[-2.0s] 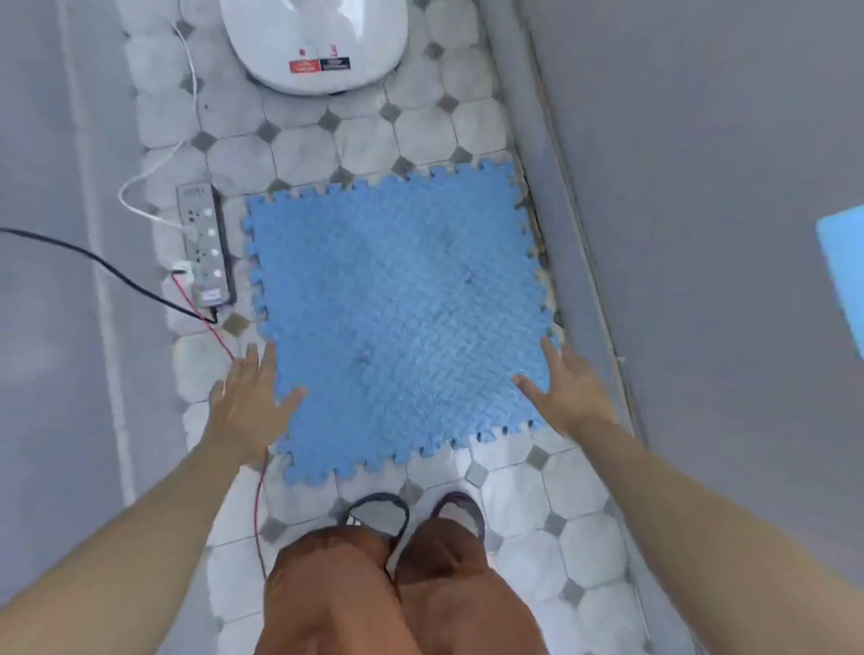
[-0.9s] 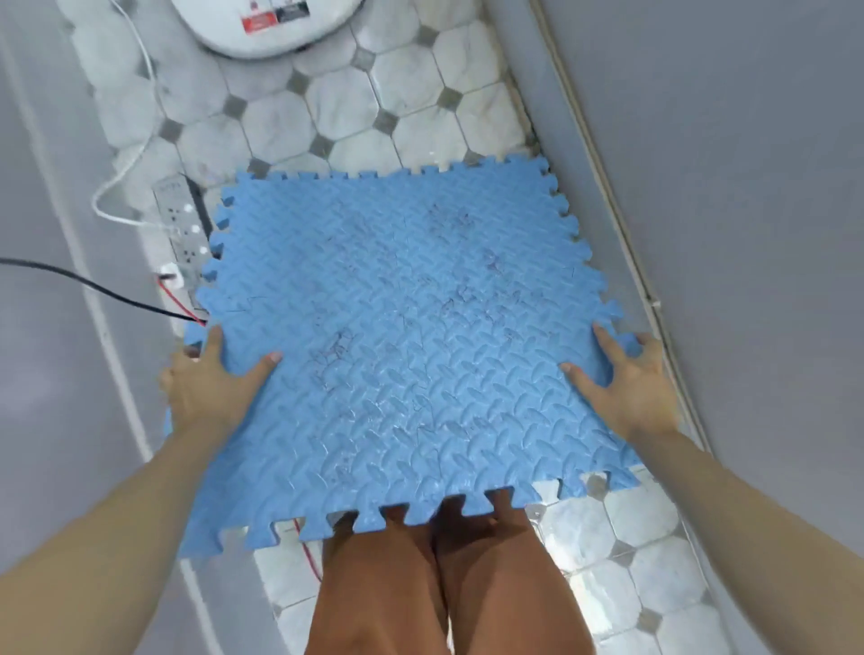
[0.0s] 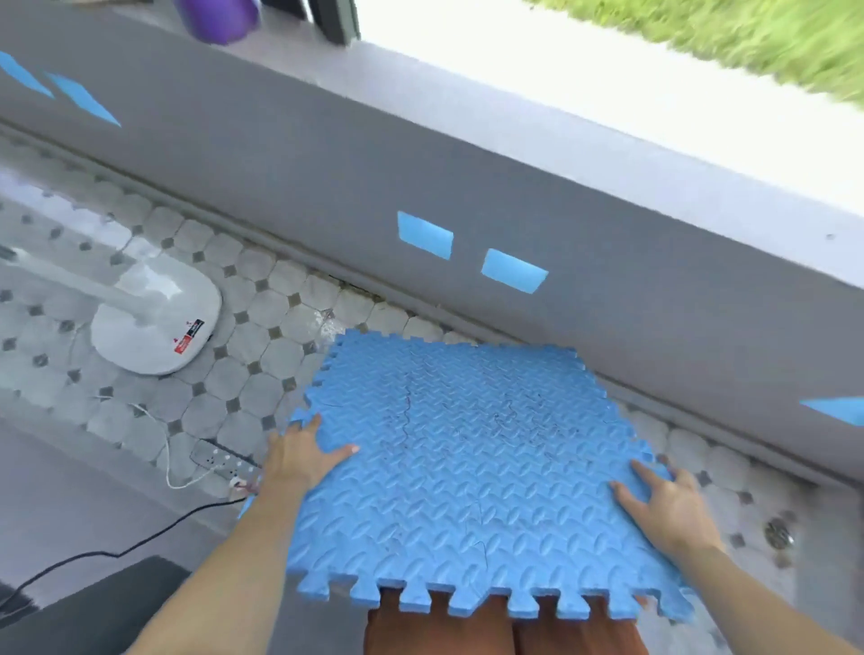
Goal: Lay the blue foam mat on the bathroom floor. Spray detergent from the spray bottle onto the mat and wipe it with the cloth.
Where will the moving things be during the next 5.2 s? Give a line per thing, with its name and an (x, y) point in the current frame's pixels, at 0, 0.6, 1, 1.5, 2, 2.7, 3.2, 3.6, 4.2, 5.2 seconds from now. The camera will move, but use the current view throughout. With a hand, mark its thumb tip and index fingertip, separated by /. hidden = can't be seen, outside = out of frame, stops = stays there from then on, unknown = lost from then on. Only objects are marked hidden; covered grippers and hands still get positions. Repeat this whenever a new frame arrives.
blue foam puzzle mat: (470, 452) (742, 586) outside (695, 583) (680, 560) stops
dark blue cloth: hidden outside outside outside outside outside outside outside outside (675, 478)
orange spray bottle: hidden hidden outside outside outside outside outside outside outside (673, 608)
left hand: (361, 444)/(314, 414) (701, 497)/(654, 429) (816, 574)/(793, 511) (706, 516)/(715, 488) (662, 487)/(692, 479) outside outside outside outside (653, 500)/(681, 504)
right hand: (614, 482)/(637, 464) outside outside outside (629, 605)/(642, 638) outside unknown

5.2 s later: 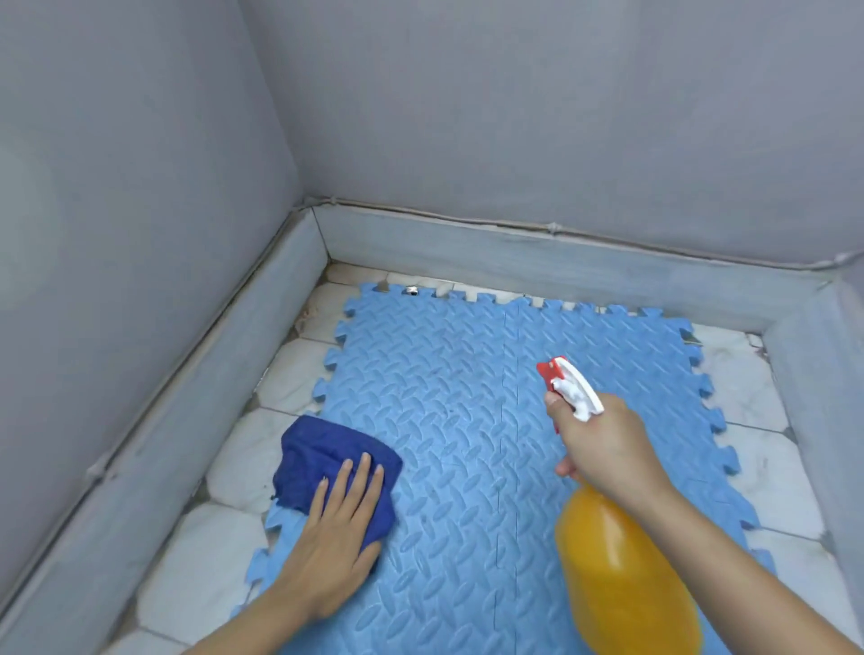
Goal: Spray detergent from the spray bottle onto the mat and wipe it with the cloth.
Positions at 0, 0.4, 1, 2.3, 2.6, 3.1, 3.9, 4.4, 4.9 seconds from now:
dark blue cloth: (335, 473) (343, 432) (331, 445) (348, 422) (348, 418) (345, 425) (388, 435) (475, 448) (452, 441)
orange spray bottle: (614, 540) (588, 562) (587, 598) outside outside outside outside outside outside
left hand: (375, 548)/(378, 477) (372, 489)/(375, 430) (345, 519)/(340, 462) (387, 453)/(383, 408) (370, 450)/(380, 407) (370, 441)/(381, 407) (460, 455)/(455, 415) (551, 504)/(551, 452) (526, 490)/(519, 437)
right hand: (550, 396)/(561, 428) (526, 412)/(534, 451) (485, 447)/(516, 466) (685, 493)/(700, 512) (644, 529)/(661, 546) outside outside outside (776, 640)/outside

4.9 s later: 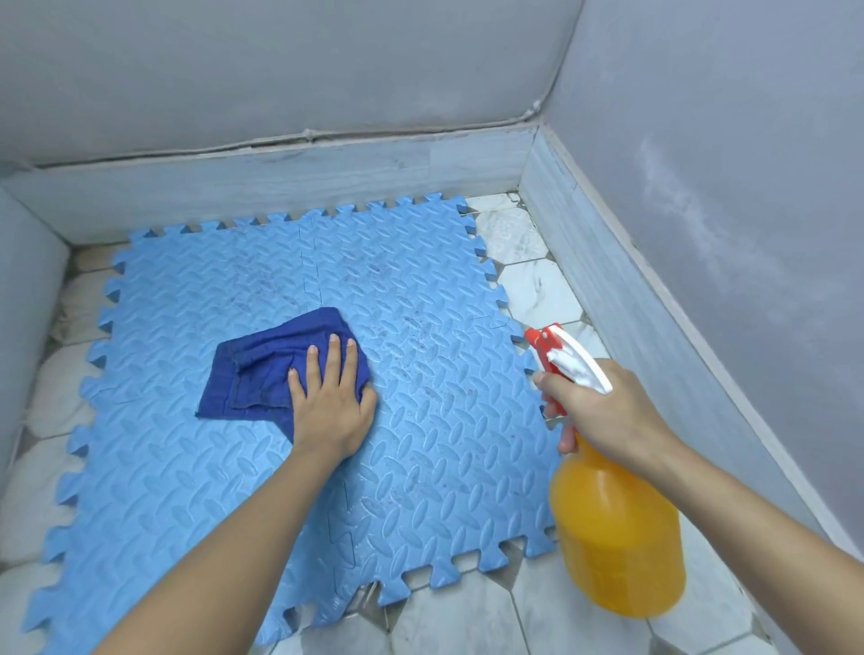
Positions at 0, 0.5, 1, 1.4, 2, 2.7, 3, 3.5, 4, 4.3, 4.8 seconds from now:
dark blue cloth: (283, 371) (285, 371) (296, 376) (296, 376) (296, 376) (297, 382) (243, 366) (291, 315) (317, 287) (150, 304) (309, 327)
orange spray bottle: (610, 500) (633, 521) (698, 489) (669, 447) stops
left hand: (366, 381)/(346, 340) (367, 382)/(348, 342) (493, 361)/(474, 314) (581, 406)/(561, 348) (483, 378)/(462, 314) (327, 365)/(300, 323) (262, 335)/(234, 307) (312, 285)/(301, 260) (350, 274)/(343, 249) (138, 282)/(105, 276) (322, 306)/(311, 279)
right hand: (535, 374)/(547, 394) (564, 403)/(578, 417) (713, 404)/(694, 385) (722, 416)/(770, 380) (578, 467)/(618, 438) (398, 318)/(412, 284) (403, 318)/(415, 292) stops

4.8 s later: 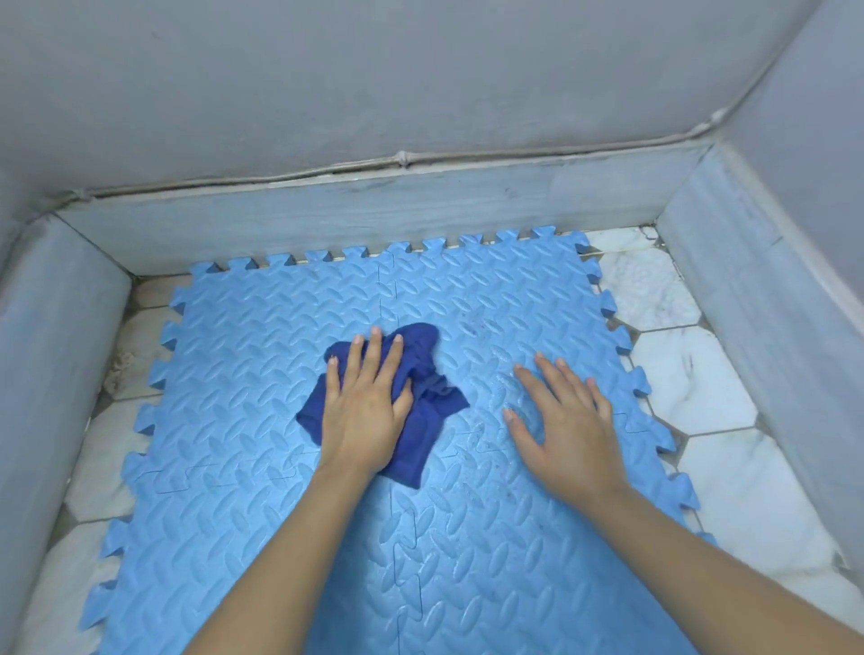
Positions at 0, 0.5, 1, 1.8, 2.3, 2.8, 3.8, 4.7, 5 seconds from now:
dark blue cloth: (385, 398) (463, 394) (516, 356) (553, 286) (409, 362) (428, 435) (339, 412) outside (151, 637)
left hand: (405, 381)/(392, 339) (497, 385)/(490, 347) (541, 363)/(533, 321) (580, 298)/(576, 259) (439, 377)/(438, 338) (462, 422)/(441, 379) (347, 421)/(331, 379) outside/(365, 616) outside/(173, 581)
right hand: (517, 412)/(522, 373) (584, 418)/(591, 376) (586, 422)/(590, 377) (588, 423)/(589, 376) (587, 423)/(591, 377) (607, 446)/(624, 390) (665, 613)/(708, 550) (627, 579)/(689, 535) (611, 582)/(629, 518)

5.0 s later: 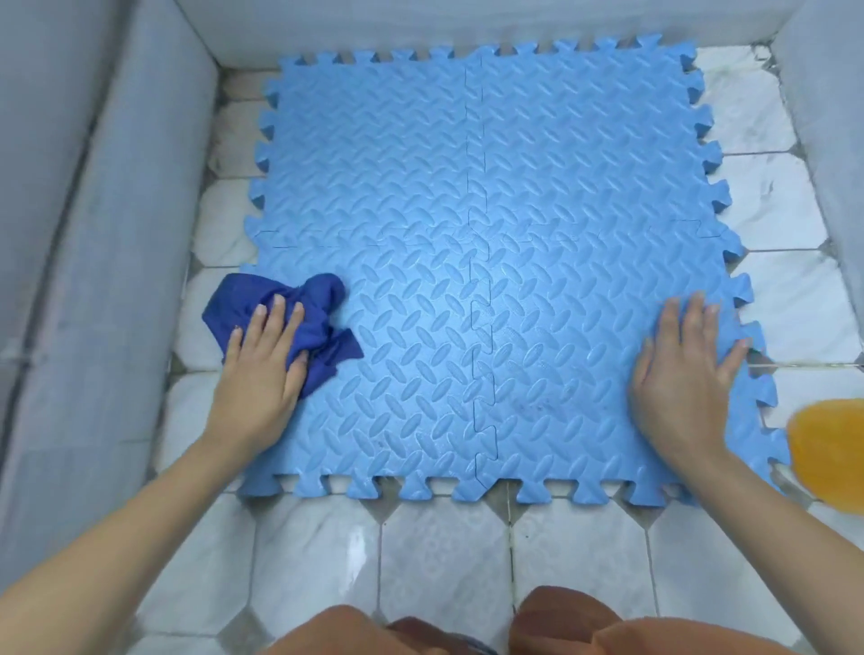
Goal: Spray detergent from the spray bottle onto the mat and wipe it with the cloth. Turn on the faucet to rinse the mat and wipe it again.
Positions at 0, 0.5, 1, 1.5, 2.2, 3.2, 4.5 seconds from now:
dark blue cloth: (283, 328) (428, 400) (570, 364) (601, 161) (456, 264) hidden hidden
left hand: (299, 354)/(291, 307) (453, 438)/(472, 382) (615, 409)/(639, 357) (602, 184)/(596, 144) (486, 285)/(471, 232) outside outside
right hand: (653, 347)/(680, 304) (611, 326)/(641, 288) (757, 401)/(760, 331) (754, 393)/(754, 335) (569, 255)/(582, 214) unknown

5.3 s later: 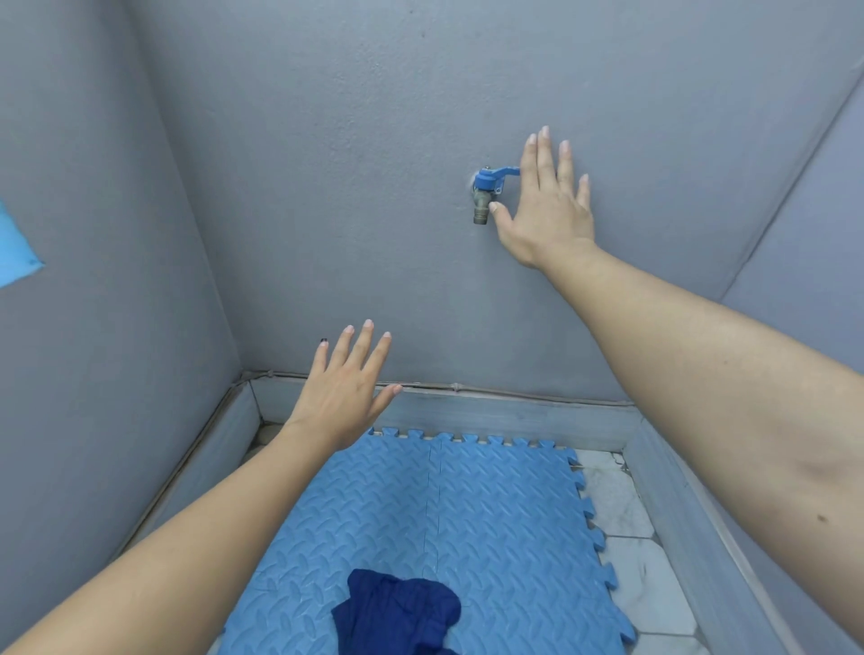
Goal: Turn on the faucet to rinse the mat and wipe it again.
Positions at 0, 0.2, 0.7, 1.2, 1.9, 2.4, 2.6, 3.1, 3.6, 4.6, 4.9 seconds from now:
dark blue cloth: (396, 614) (396, 614) (398, 633) (407, 474) (482, 469) (398, 504) (336, 571) (291, 643) outside outside (467, 615)
left hand: (396, 382)/(383, 330) (396, 378)/(382, 327) outside/(432, 608) (411, 473)/(402, 450) (501, 491)/(493, 459) (386, 521)/(382, 493) (354, 602)/(347, 555) outside/(311, 624) (246, 645)/(238, 601) outside (482, 635)/(498, 606)
right hand: (499, 205)/(538, 142) (499, 205)/(540, 143) (511, 562)/(529, 536) (516, 562)/(528, 535) (517, 564)/(528, 538) (523, 566)/(528, 538) (522, 567)/(527, 537) (519, 567)/(528, 539) outside/(411, 636) outside/(568, 639) outside

